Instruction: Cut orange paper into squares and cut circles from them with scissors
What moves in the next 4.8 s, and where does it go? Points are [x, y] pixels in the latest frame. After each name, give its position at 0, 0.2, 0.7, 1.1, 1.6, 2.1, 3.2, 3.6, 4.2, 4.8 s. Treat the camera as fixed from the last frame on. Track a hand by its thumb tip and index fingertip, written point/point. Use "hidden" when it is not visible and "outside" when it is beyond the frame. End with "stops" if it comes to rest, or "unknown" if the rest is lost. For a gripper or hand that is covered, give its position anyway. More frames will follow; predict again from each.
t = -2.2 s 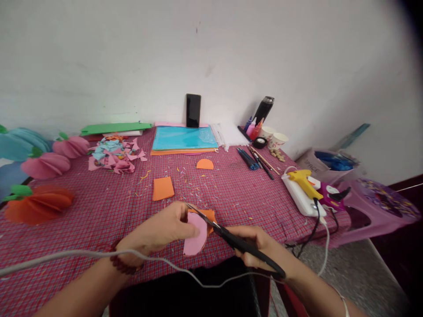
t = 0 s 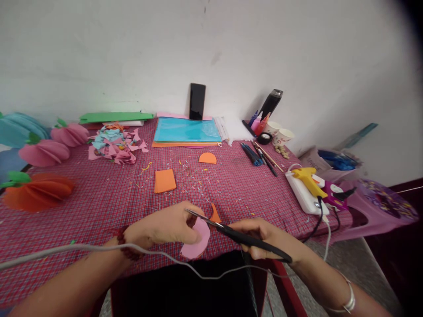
black-handled scissors: [235, 234] [232, 234] [249, 200] [254, 198] stops
pink semicircle paper template: [198, 240] [197, 238] [187, 162] [204, 177] [197, 182] [191, 183] [171, 188] [182, 200] [203, 180] [201, 176]
orange paper piece: [215, 216] [213, 212] [206, 223] stops
orange paper semicircle: hidden hidden hidden hidden [193, 182] [198, 185] [207, 155] stops
left hand: [193, 236]/[193, 233] [192, 236]/[196, 233] [191, 165]/[189, 162] [207, 177]/[205, 180] [197, 184]/[193, 187] [192, 182]/[186, 163] [172, 190]/[168, 195] [169, 192]/[169, 195] [169, 189]/[170, 175] [155, 175]/[161, 172]
right hand: [250, 261]/[222, 233] [247, 261]/[222, 233] [260, 209]/[250, 196] [230, 181]/[227, 176] [214, 174]/[201, 182] [205, 175]/[200, 183] [207, 149]/[207, 152] [187, 196]/[189, 198] [206, 179]/[210, 183] [204, 177]/[210, 180]

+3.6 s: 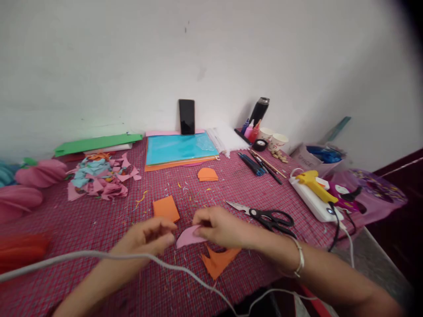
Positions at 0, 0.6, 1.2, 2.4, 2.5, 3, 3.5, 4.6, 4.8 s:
pink semicircle paper template: [191, 236] [209, 203] [207, 200] [218, 229] [218, 227] [211, 228] [207, 242] [215, 239] [215, 243]
folded orange paper square: [166, 209] [168, 211] [163, 212] [213, 218] [213, 216] [207, 219] [205, 234] [208, 232] [209, 235]
left hand: [176, 232]/[175, 233] [172, 220]/[171, 202] [155, 209]/[161, 203] [206, 220]/[208, 224] [205, 217]/[207, 222] [199, 213]/[202, 224] [201, 230]/[202, 238] [199, 244]/[201, 240] [196, 236]/[200, 240]
right hand: [196, 230]/[199, 231] [212, 202]/[217, 206] [210, 200]/[218, 203] [230, 226]/[225, 233] [229, 225]/[225, 231] [220, 224]/[223, 233] [217, 232]/[218, 242] [221, 236]/[228, 242] [221, 237]/[228, 244]

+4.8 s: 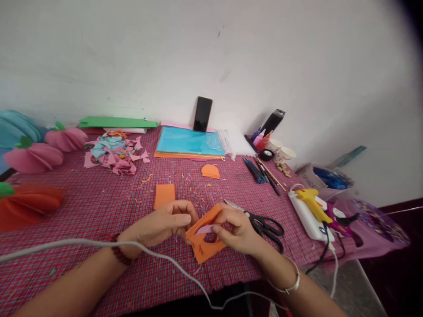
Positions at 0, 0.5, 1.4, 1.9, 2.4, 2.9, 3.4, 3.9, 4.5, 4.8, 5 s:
black-handled scissors: [258, 223] [258, 223] [258, 223] [258, 223] [277, 222] [281, 214] stops
pink semicircle paper template: [206, 229] [205, 231] [203, 223] [227, 210] [256, 204] [236, 183] [223, 187] [216, 192] [216, 185] [212, 185] [212, 185]
folded orange paper square: [203, 221] [202, 222] [201, 214] [184, 181] [189, 191] [214, 187] [216, 182] [213, 183] [214, 179] stops
left hand: [192, 217]/[194, 224] [193, 229]/[195, 226] [197, 210]/[198, 204] [180, 191]/[176, 192] [189, 200]/[187, 196] [209, 192]/[208, 194] [207, 186]/[206, 191] [208, 186]/[207, 191] [208, 183]/[206, 190] [209, 181]/[204, 188] [209, 181]/[203, 187]
right hand: [213, 226]/[218, 233] [213, 228]/[217, 235] [212, 223]/[216, 230] [230, 212]/[231, 217] [259, 205]/[258, 211] [241, 185]/[242, 190] [230, 186]/[229, 190] [221, 190]/[222, 194] [222, 185]/[222, 187] [217, 185]/[219, 188] [219, 186]/[220, 189]

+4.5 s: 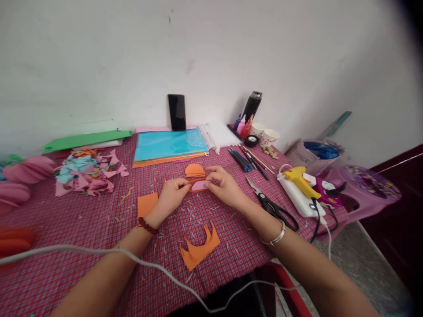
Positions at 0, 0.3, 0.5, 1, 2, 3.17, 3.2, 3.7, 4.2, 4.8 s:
left hand: [191, 185]/[190, 193] [191, 183]/[188, 191] [191, 183]/[187, 191] [191, 182]/[189, 191] [199, 186]/[188, 192] [194, 187]/[190, 192] [194, 187]/[191, 192] [194, 188]/[192, 191] [194, 184]/[189, 193] [190, 187]/[187, 192]

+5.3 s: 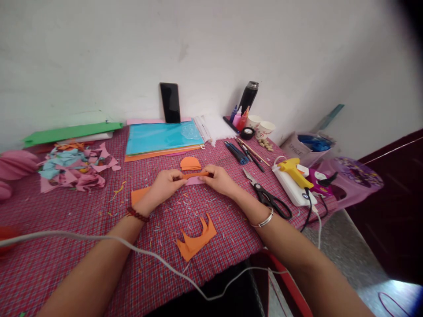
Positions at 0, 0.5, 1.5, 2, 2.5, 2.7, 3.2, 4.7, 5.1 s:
pink semicircle paper template: [194, 180] [195, 181] [197, 182] [198, 179] [198, 180] [199, 180] [199, 181] [192, 187] [192, 216]
folded orange paper square: [194, 174] [195, 176] [196, 176] [202, 175] [203, 176] [204, 176] [204, 176] [195, 174] [194, 198]
left hand: [186, 181]/[181, 187] [187, 184]/[184, 188] [194, 181]/[188, 184] [200, 183]/[196, 183] [196, 184]/[191, 187] [196, 183]/[193, 185] [196, 182]/[193, 184] [185, 177]/[194, 185] [210, 218]/[200, 213]
right hand: [200, 179]/[201, 181] [201, 179]/[202, 182] [200, 182]/[206, 185] [198, 183]/[203, 184] [197, 185]/[205, 187] [198, 184]/[203, 185] [198, 184]/[202, 185] [200, 188]/[201, 188] [201, 218]/[205, 212]

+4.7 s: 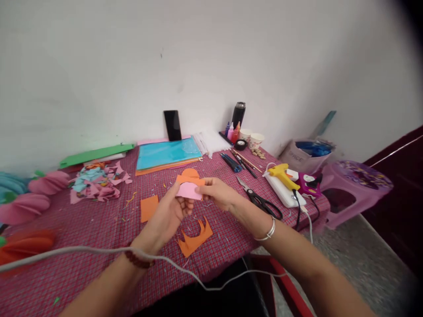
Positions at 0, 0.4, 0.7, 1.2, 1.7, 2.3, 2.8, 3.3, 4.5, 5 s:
black-handled scissors: [255, 196] [255, 196] [255, 196] [255, 196] [255, 196] [255, 200] [260, 201] [198, 264] [199, 251] [197, 252]
pink semicircle paper template: [189, 191] [187, 210] [189, 218] [190, 235] [179, 239] [143, 236] [135, 237] [144, 237] [159, 231] [160, 231]
folded orange paper square: [190, 180] [188, 197] [191, 204] [188, 218] [182, 222] [133, 224] [125, 227] [133, 225] [153, 217] [154, 217]
left hand: [182, 182]/[191, 189] [199, 210]/[193, 208] [198, 217]/[191, 212] [198, 232]/[195, 225] [188, 238]/[181, 233] [148, 232]/[136, 241] [141, 234]/[131, 239] [150, 235]/[137, 238] [167, 229]/[160, 229] [168, 228]/[161, 229]
right hand: [195, 191]/[197, 192] [193, 211]/[197, 208] [197, 216]/[200, 218] [207, 223]/[211, 236] [203, 228]/[201, 237] [259, 205]/[257, 197] [263, 212]/[259, 197] [225, 312]/[190, 250] [204, 284]/[191, 239] [208, 287]/[190, 245]

